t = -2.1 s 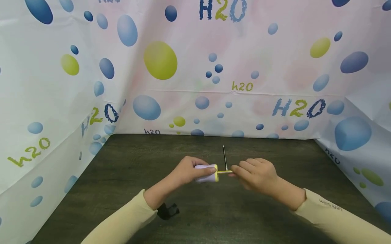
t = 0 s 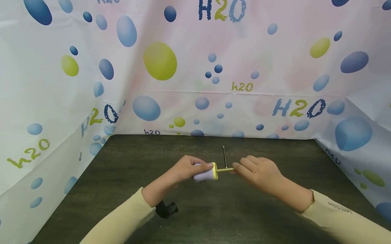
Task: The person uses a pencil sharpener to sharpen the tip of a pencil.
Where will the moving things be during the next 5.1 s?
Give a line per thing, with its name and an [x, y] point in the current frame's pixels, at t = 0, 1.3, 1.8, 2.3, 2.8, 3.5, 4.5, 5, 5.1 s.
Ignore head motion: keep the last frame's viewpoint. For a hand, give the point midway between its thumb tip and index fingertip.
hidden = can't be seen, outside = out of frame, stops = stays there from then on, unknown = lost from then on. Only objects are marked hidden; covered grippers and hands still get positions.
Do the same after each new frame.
lavender pencil sharpener with yellow lid: [205, 172] [203, 171] [203, 171] [202, 170] [203, 171] [202, 172] [196, 170] [192, 170] [191, 170]
left hand: [211, 169] [209, 170] [209, 173] [209, 174] [209, 174] [207, 173] [201, 173] [197, 172] [196, 172]
right hand: [232, 169] [228, 172] [227, 178] [228, 180] [229, 178] [230, 177] [238, 184] stops

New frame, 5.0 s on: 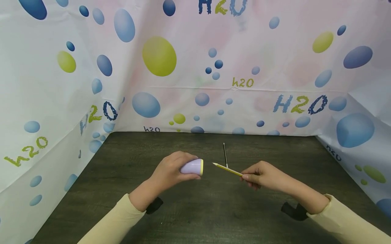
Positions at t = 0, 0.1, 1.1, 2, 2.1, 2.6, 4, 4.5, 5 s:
lavender pencil sharpener with yellow lid: [192, 167] [191, 168] [188, 169] [189, 170] [189, 170] [188, 171] [187, 169] stops
yellow pencil: [233, 171] [233, 172] [231, 169] [222, 159] [221, 158] [217, 153] [203, 148] [200, 152] [201, 153]
right hand: [241, 180] [240, 180] [229, 175] [220, 163] [219, 161] [215, 156] [201, 151] [198, 154] [198, 155]

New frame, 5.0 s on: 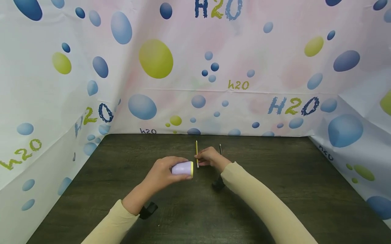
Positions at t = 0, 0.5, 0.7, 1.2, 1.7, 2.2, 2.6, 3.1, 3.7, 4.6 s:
lavender pencil sharpener with yellow lid: [182, 169] [182, 169] [181, 169] [181, 168] [180, 168] [180, 168] [179, 167] [178, 165] [178, 164] [176, 159]
left hand: [187, 170] [187, 171] [187, 171] [185, 170] [186, 170] [185, 169] [185, 169] [184, 168] [182, 165] [180, 160]
right hand: [195, 157] [194, 158] [195, 158] [194, 159] [196, 159] [196, 157] [195, 156] [201, 157] [203, 165] [194, 175]

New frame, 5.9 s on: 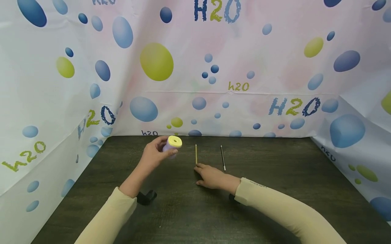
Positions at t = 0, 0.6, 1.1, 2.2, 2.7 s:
lavender pencil sharpener with yellow lid: [172, 145] [169, 133] [169, 131] [175, 140] hidden
left hand: [173, 144] [169, 130] [169, 129] [174, 138] unknown

